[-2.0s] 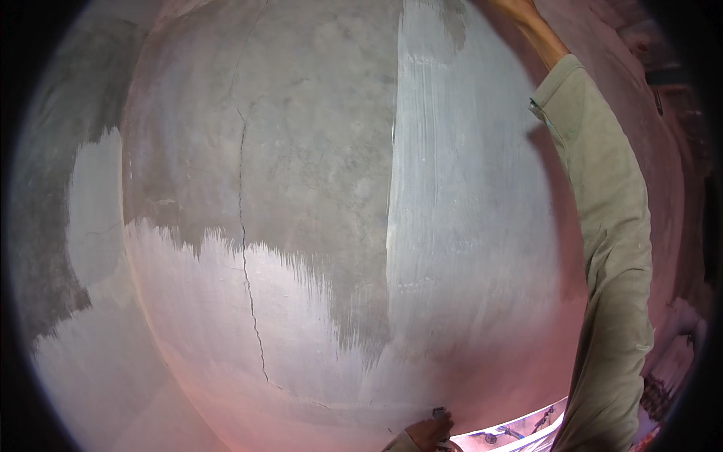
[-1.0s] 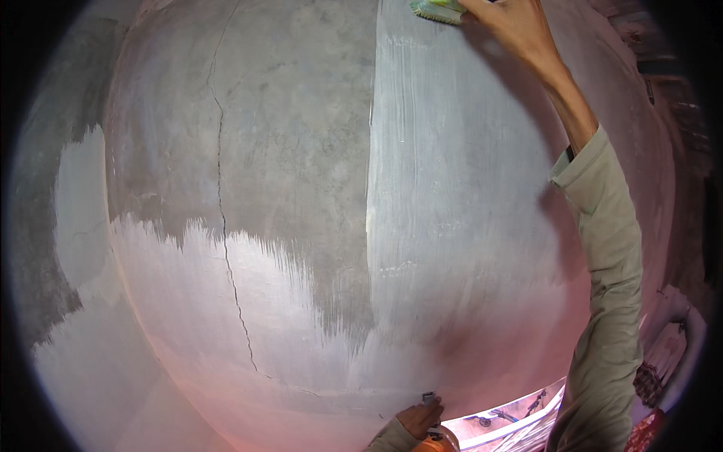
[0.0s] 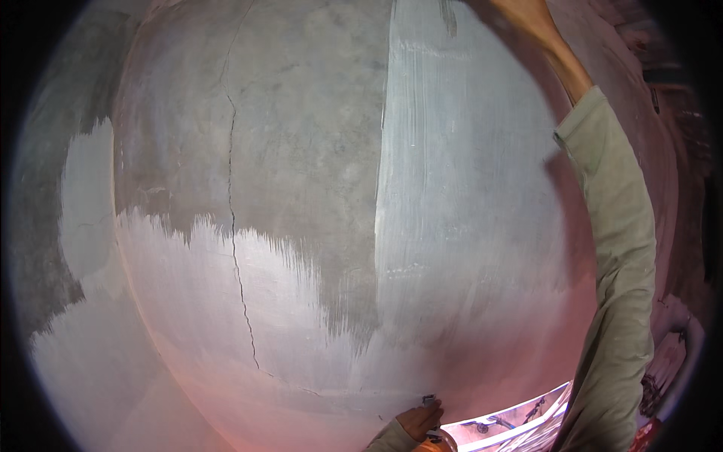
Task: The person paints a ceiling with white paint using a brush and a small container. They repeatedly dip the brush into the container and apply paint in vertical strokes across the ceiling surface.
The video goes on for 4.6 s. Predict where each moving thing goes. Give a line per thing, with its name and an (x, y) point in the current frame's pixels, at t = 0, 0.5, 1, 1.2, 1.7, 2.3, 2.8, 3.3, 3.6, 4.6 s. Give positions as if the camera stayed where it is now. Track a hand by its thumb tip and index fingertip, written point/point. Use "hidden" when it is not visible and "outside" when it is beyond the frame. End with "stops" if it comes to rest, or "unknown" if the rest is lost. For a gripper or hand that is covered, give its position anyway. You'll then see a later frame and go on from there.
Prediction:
green and yellow paintbrush: (470, 9) (472, 7) (507, 11) (507, 39) (499, 5) outside outside outside (427, 10) (502, 30)
right hand: outside outside (506, 12)/(508, 16) (503, 27)/(506, 31) outside outside outside outside outside (506, 40)/(498, 28)

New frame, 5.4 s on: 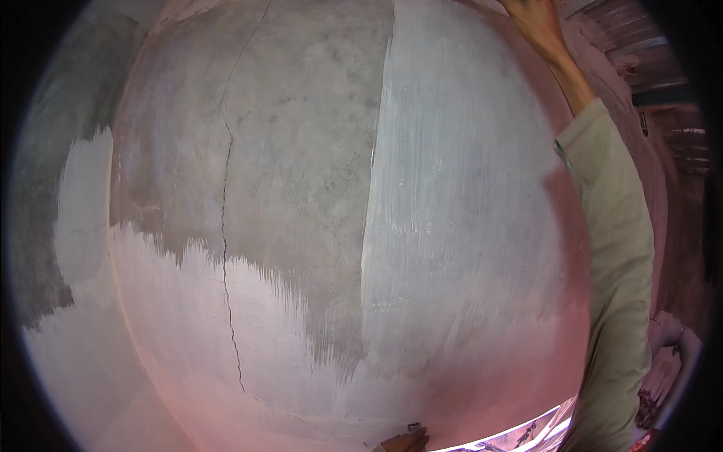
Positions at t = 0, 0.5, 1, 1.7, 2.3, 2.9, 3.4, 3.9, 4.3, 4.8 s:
green and yellow paintbrush: hidden hidden (438, 325) (473, 309) (406, 387) (343, 434) (318, 367) (330, 356) (323, 379) (305, 356)
right hand: outside (470, 57)/(466, 47) (446, 342)/(436, 327) (469, 331)/(467, 315) (410, 393)/(400, 380) (354, 435)/(339, 427) (326, 383)/(315, 375) (323, 363)/(321, 352) (333, 400)/(326, 392) (311, 351)/(300, 345)

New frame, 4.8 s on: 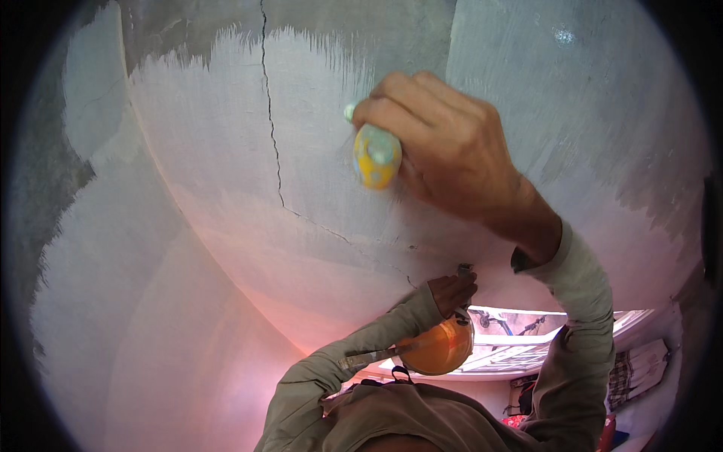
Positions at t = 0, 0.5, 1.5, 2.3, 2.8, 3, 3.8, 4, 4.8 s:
green and yellow paintbrush: (371, 141) (371, 252) (447, 175) (436, 229) (422, 196) (398, 268) (354, 257) (343, 234) (365, 208)
right hand: (380, 136)/(365, 123) (380, 260)/(370, 258) (442, 195)/(446, 172) (452, 237)/(434, 222) (430, 216)/(422, 200) (407, 276)/(395, 264) (361, 261)/(357, 258) (352, 233)/(355, 228) (382, 198)/(372, 193)

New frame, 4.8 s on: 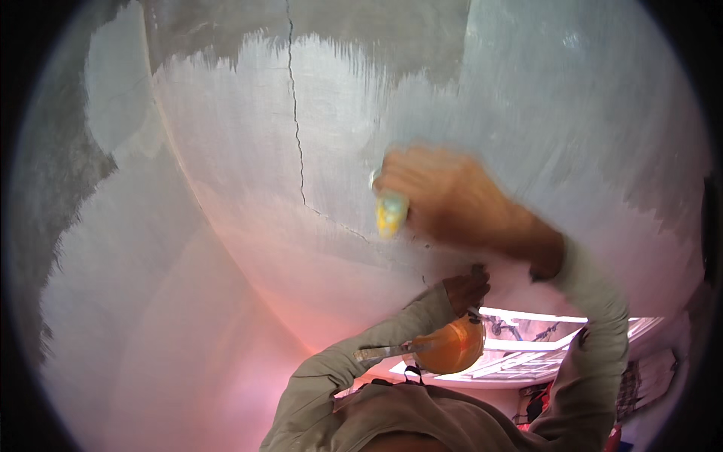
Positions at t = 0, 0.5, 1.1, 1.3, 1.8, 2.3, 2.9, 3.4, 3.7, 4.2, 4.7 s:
green and yellow paintbrush: (389, 203) (446, 183) (524, 83) (442, 217) (559, 275) (490, 318) (465, 329) (464, 334) (465, 330) (479, 311) (496, 330)
right hand: (405, 195)/(397, 189) (457, 199)/(443, 185) (502, 90)/(501, 73) (454, 229)/(444, 220) (556, 275)/(556, 267) (484, 324)/(481, 316) (455, 323)/(449, 318) (450, 327)/(443, 321) (454, 327)/(449, 324) (466, 322)/(466, 312) (515, 324)/(507, 323)

